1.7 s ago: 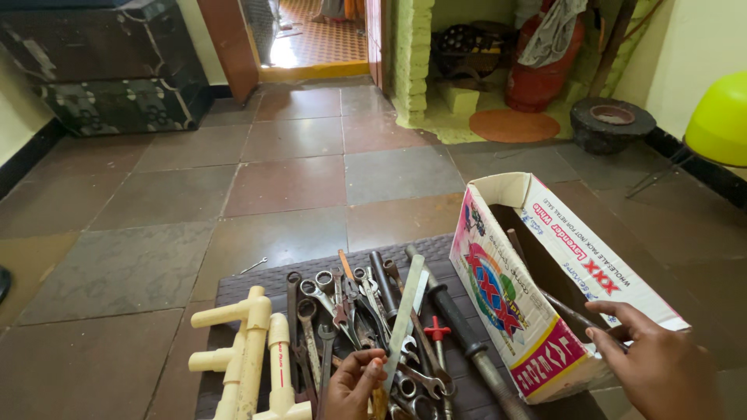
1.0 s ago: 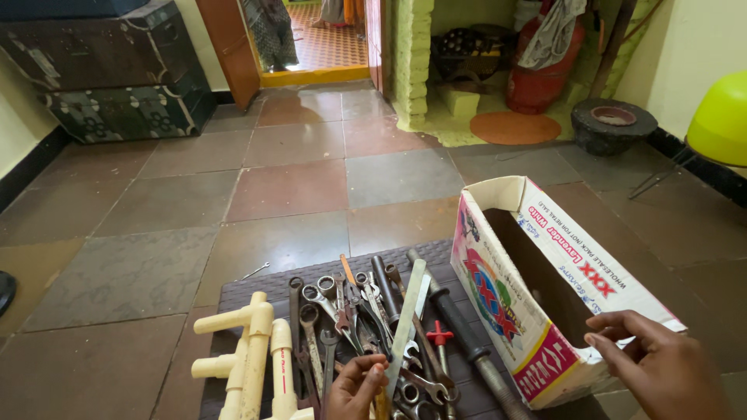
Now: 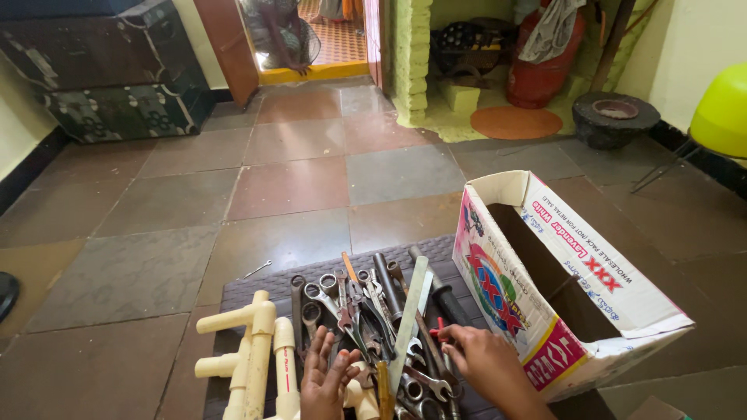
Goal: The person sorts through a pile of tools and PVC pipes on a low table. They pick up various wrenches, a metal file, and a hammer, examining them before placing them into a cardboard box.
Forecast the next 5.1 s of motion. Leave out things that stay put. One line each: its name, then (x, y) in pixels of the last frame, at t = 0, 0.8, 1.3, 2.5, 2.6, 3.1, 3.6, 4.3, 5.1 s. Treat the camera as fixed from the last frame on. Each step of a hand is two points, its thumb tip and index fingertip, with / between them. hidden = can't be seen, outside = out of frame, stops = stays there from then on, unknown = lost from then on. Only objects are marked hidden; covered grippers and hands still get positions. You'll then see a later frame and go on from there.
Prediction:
rusty open-end wrench: hidden hidden hidden hidden hidden (346, 358) (389, 365) (397, 359) (427, 328)
left hand: (341, 357)/(321, 331) (372, 386)/(361, 364) (375, 397)/(368, 368) (377, 398)/(370, 366) (376, 398)/(371, 365) (339, 371)/(343, 349) (341, 357)/(360, 341) (352, 359)/(356, 343) (374, 374)/(367, 364)
right hand: (444, 347)/(443, 336) (430, 365)/(434, 357) (428, 371)/(430, 359) (426, 371)/(429, 359) (426, 372)/(429, 359) (419, 364)/(422, 352) (402, 385)/(417, 382) (408, 380)/(414, 378) (436, 343)/(443, 339)

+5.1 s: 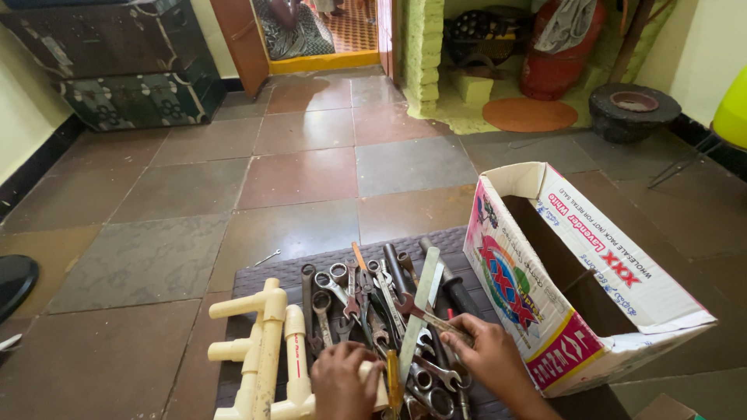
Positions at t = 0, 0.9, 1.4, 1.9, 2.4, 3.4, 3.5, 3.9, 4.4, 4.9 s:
rusty open-end wrench: (434, 321) (430, 342) (423, 346) stops
yellow tester screwdriver: (394, 381) (369, 358) (370, 349) (387, 351) (406, 345) (425, 341) (427, 340) (448, 329) (507, 287) (594, 304)
left hand: (381, 365)/(374, 356) (374, 349)/(366, 346) (354, 348)/(352, 330) (374, 350)/(374, 338) (372, 350)/(375, 342) (413, 372)/(419, 366) (413, 371)/(417, 367) (396, 359)/(401, 355) (367, 347)/(371, 336) (366, 349)/(371, 339)
right hand: (444, 336)/(450, 332) (445, 349)/(451, 338) (442, 346)/(445, 333) (414, 367)/(412, 355) (432, 346)/(433, 344) (424, 362)/(415, 347) (423, 359)/(415, 350) (452, 324)/(437, 314) (502, 312)/(513, 270) (603, 306)/(604, 287)

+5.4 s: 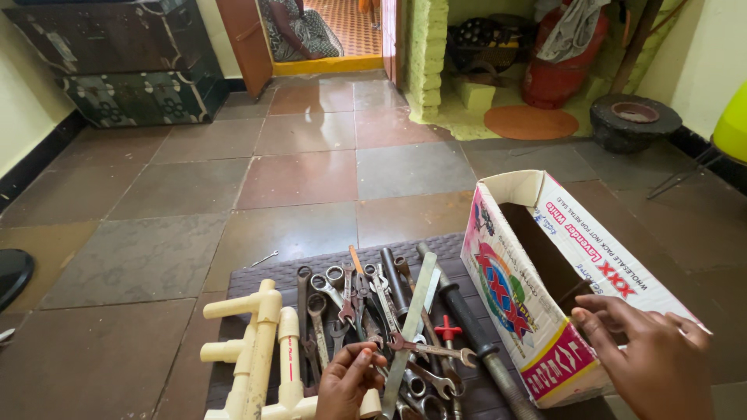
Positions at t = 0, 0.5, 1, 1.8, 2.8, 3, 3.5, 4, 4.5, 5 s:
rusty open-end wrench: (433, 349) (433, 349) (387, 311) (385, 314) (420, 313) (438, 298) (428, 310) (371, 344) (360, 379) (364, 395)
PVC tee fitting: (370, 402) (370, 402) (370, 402) (370, 402) (370, 402) (327, 325) (326, 339) (296, 305) (309, 316) (343, 327)
left hand: (365, 353)/(372, 347) (366, 352)/(375, 347) (370, 317)/(373, 313) (363, 348)/(356, 319) (356, 381)/(339, 354) (359, 396)/(346, 363) (356, 391)/(342, 362) (301, 338)/(292, 325) (312, 341)/(303, 329) (347, 357)/(339, 331)
right hand: (578, 316)/(585, 306) (435, 369)/(437, 351) (413, 328)/(419, 319) (414, 348)/(408, 315) (450, 332)/(453, 330) (457, 322)/(454, 309) (439, 333)/(439, 311) (393, 381)/(381, 371) outside/(362, 397) (400, 374)/(394, 359)

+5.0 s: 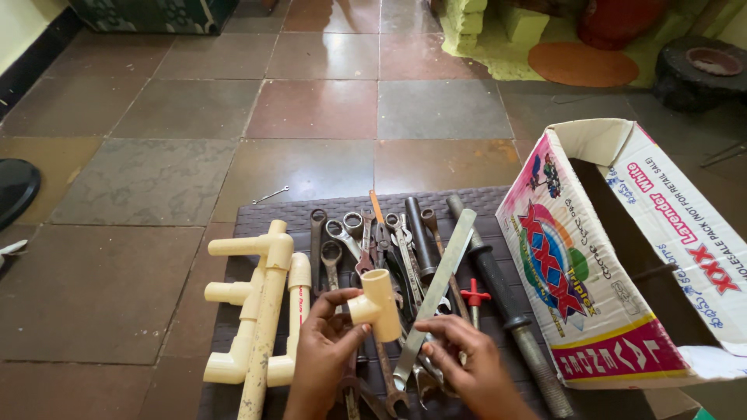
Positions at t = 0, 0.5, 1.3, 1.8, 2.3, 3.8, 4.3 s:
PVC tee fitting: (377, 306) (436, 324) (393, 382) stops
left hand: (368, 324)/(360, 294) (371, 321)/(365, 301) (370, 332)/(363, 319) (378, 330)/(369, 320) (390, 328)/(385, 292) (395, 326)/(389, 316) (393, 319)/(391, 305)
right hand: (426, 347)/(419, 329) (431, 344)/(441, 301) (434, 341)/(437, 324) (457, 325)/(461, 316) (456, 336)/(459, 308) (458, 338)/(461, 321) (456, 338)/(458, 324)

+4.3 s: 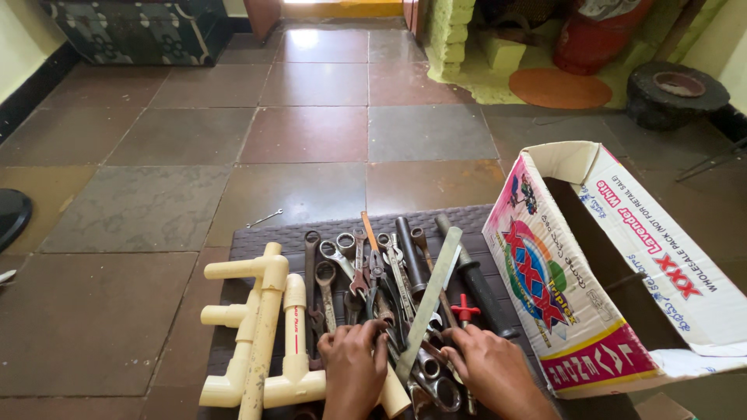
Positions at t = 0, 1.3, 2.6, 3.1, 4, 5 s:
black-handled pliers: (382, 288) (441, 290) (401, 310) (399, 315) (405, 306) (386, 332)
left hand: (385, 335)/(382, 322) (418, 361)/(407, 318) (408, 343)/(412, 332) (407, 348)/(411, 338) (403, 341)/(406, 329) (380, 348)/(391, 324)
right hand: (445, 352)/(448, 338) (434, 360)/(437, 316) (430, 346)/(415, 337) (429, 349)/(411, 342) (432, 338)/(419, 340) (416, 379)/(407, 349)

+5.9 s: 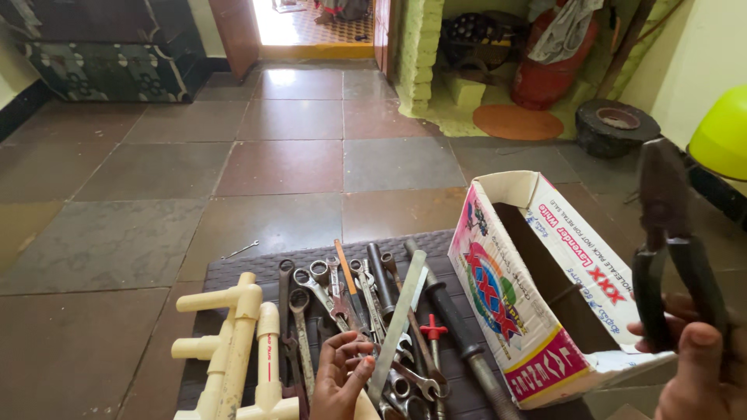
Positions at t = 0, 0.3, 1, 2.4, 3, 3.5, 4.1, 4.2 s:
black-handled pliers: (671, 245) (604, 257) (568, 297) (572, 316) (572, 316) hidden hidden hidden
left hand: (369, 360)/(354, 335) (370, 361)/(358, 339) (377, 362)/(369, 343) (352, 352)/(341, 333) (344, 348)/(331, 330) (355, 350)/(341, 333) stops
right hand: (695, 327)/(672, 309) (637, 302)/(638, 295) (568, 303)/(575, 280) (451, 350)/(446, 332) (474, 338)/(472, 317) (561, 319)/(547, 291) (555, 288)/(548, 263) (556, 284)/(546, 245)

